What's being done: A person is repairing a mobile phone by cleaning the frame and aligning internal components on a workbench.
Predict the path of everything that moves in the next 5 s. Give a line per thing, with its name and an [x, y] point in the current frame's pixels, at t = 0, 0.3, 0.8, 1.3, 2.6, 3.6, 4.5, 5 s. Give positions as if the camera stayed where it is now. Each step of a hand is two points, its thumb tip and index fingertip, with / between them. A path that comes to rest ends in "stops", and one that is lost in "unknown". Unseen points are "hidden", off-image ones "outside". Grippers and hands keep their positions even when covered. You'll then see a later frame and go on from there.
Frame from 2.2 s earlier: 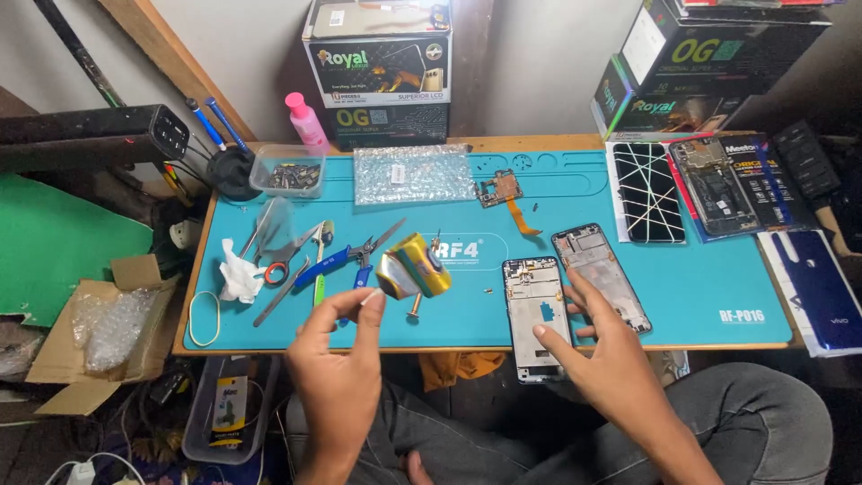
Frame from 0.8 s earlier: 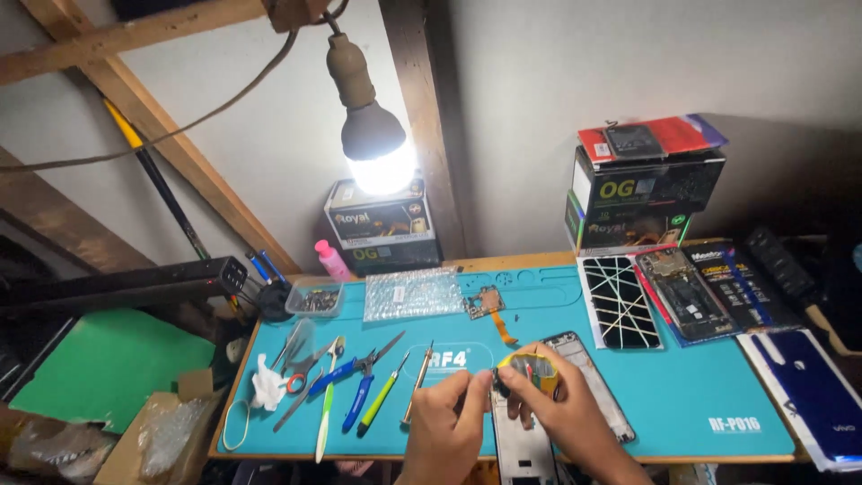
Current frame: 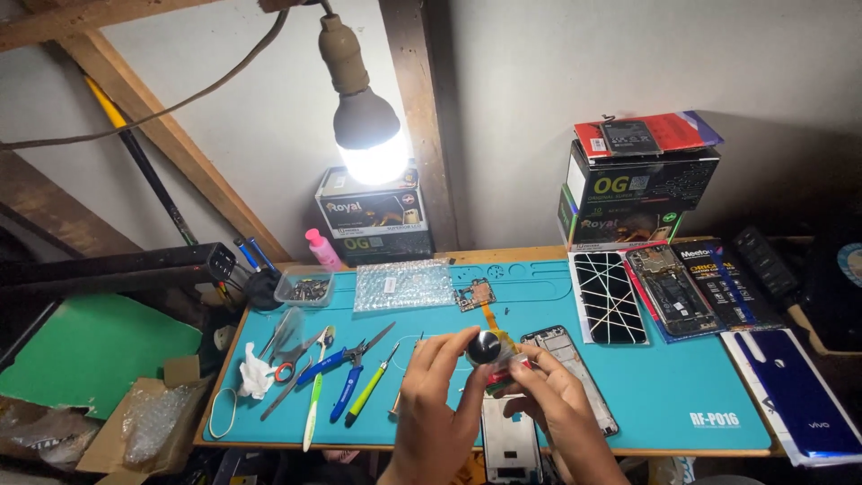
yellow rolled glue tube: [494, 357] [478, 386] [452, 413] [445, 388] [402, 402] [448, 375] [470, 364] [471, 366]
phone midframe with silver interior: [510, 438] [510, 438] [510, 438] [510, 438] [510, 438] [504, 410] [500, 417] [500, 417]
left hand: [487, 364]/[476, 326] [445, 387]/[426, 346] [422, 434]/[423, 409] [437, 437]/[425, 400] [396, 408]/[409, 393] [459, 385]/[457, 373] [479, 374]/[476, 365] [480, 375]/[474, 368]
right hand: [515, 360]/[503, 345] [476, 383]/[476, 358] [454, 407]/[458, 382] [459, 393]/[455, 394] [470, 419]/[493, 382] [503, 383]/[507, 347] [498, 386]/[499, 345] [495, 386]/[497, 347]

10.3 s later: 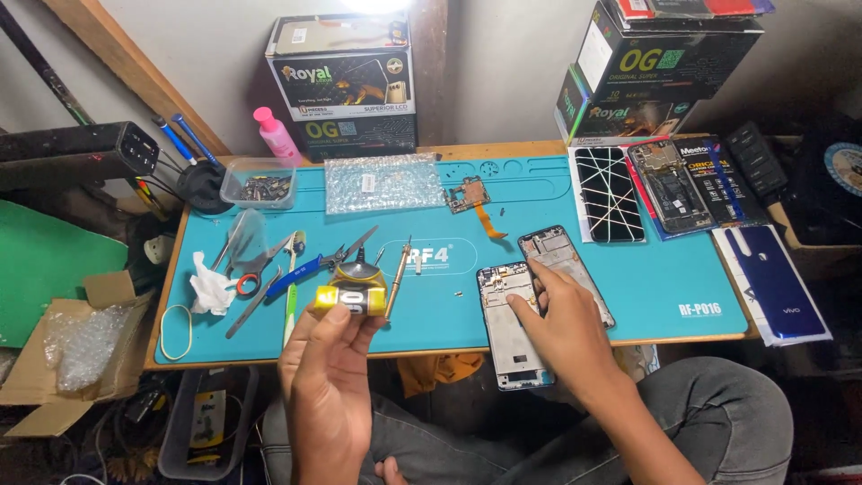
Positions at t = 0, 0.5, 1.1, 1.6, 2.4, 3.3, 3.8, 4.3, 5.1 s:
yellow rolled glue tube: [353, 292] [405, 286] [477, 271] [518, 267] [529, 280] [538, 285] [525, 285] [441, 314] [196, 252]
phone midframe with silver interior: [513, 326] [500, 338] stops
small glue cap: [419, 261] [419, 261] [419, 261] [434, 265] [473, 274] [486, 277] hidden hidden hidden
left hand: [341, 311]/[348, 298] [407, 311]/[396, 289] [356, 279]/[358, 269] [414, 257]/[409, 260] [469, 263]/[474, 288] [484, 266]/[487, 283] [494, 272]/[473, 240] [380, 306]/[372, 331] [148, 283]/[176, 293]
right hand: [512, 295]/[530, 253] [448, 291]/[443, 263] [449, 269]/[460, 245] [486, 274]/[498, 244] [501, 289]/[511, 260] [509, 292]/[523, 259] [499, 297]/[509, 259] [410, 308]/[401, 297] [334, 260]/[346, 249]

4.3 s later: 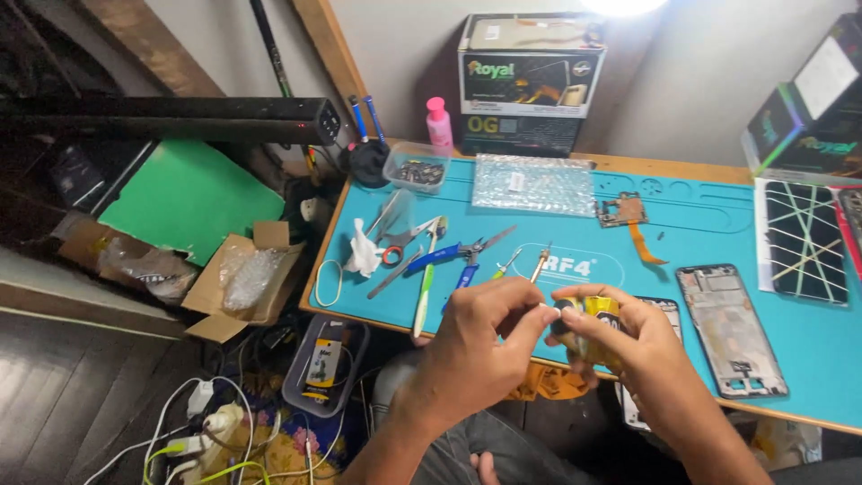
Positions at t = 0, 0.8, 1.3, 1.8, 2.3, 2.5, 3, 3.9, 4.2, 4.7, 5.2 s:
yellow rolled glue tube: [590, 329] [379, 219] [358, 204] stops
phone midframe with silver interior: [646, 366] [646, 366] [646, 366] [646, 364] [670, 357] [681, 352] [674, 349] [680, 361] [675, 360] [683, 362] [684, 367]
tiny metal phone component: [592, 312] [592, 312] [592, 312] [592, 312] [592, 312] [597, 314] [605, 296] [687, 291] hidden hidden hidden
left hand: [555, 307]/[540, 329] [342, 239]/[356, 252] [333, 221]/[332, 224] [337, 221]/[339, 221] [596, 316]/[603, 307] [600, 313]/[604, 312] [613, 298]/[617, 301] [702, 294]/[709, 296] [683, 280]/[701, 272] [685, 297]/[690, 286] [690, 302]/[697, 291]
right hand: [565, 315]/[551, 301] [503, 252]/[498, 243] [672, 335]/[689, 304] [632, 368]/[673, 300] [674, 357]/[694, 293] [675, 344]/[698, 280] [666, 344]/[685, 274] [657, 356]/[672, 291] [669, 358]/[683, 286] [671, 358]/[683, 285] [678, 353]/[688, 292]

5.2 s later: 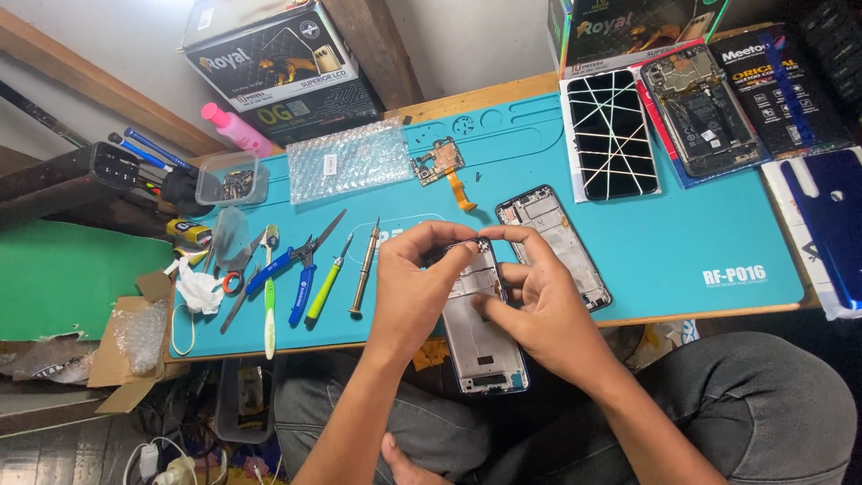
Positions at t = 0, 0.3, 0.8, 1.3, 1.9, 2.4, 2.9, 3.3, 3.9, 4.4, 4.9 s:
phone midframe with silver interior: [480, 317] [471, 304] [435, 285] [432, 282] [437, 238] [472, 196] [472, 195] [436, 209] [429, 217] [431, 213] [434, 210]
copper precision screwdriver: [365, 271] [365, 271] [365, 271] [365, 271] [365, 271] [365, 271] [343, 279] [359, 299] [417, 286] [421, 285] [435, 296]
left hand: [471, 248]/[478, 235] [463, 256]/[456, 214] [426, 271]/[436, 229] [423, 265]/[441, 227] [248, 249]/[255, 238] [325, 297]/[325, 282] [331, 281]/[360, 269] [352, 300]/[380, 272] [432, 277]/[436, 260] [436, 278]/[434, 260] [446, 287]/[446, 266]
right hand: [471, 304]/[476, 236] [474, 286]/[495, 224] [510, 270]/[490, 258] [504, 272]/[488, 259] [504, 240]/[513, 216] [530, 210]/[546, 187] [539, 213]/[546, 192] [514, 229]/[497, 212] [507, 236]/[502, 219] [508, 236]/[501, 219] [502, 244]/[502, 218]

